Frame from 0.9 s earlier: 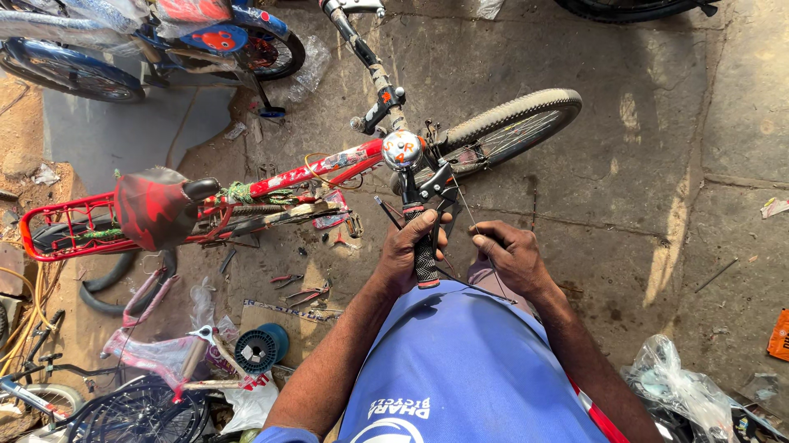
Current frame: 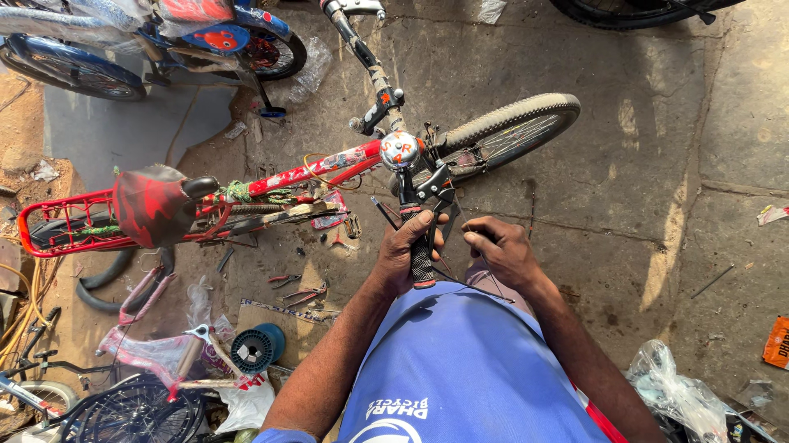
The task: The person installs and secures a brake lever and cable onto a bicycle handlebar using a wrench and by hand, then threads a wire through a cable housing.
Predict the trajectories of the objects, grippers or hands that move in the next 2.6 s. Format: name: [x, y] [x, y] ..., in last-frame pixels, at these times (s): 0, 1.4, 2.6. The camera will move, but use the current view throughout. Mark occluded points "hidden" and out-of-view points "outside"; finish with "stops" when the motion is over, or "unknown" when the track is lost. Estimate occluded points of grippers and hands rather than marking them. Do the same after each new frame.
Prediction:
thin metal brake cable: [475, 240] [470, 229] [471, 208]

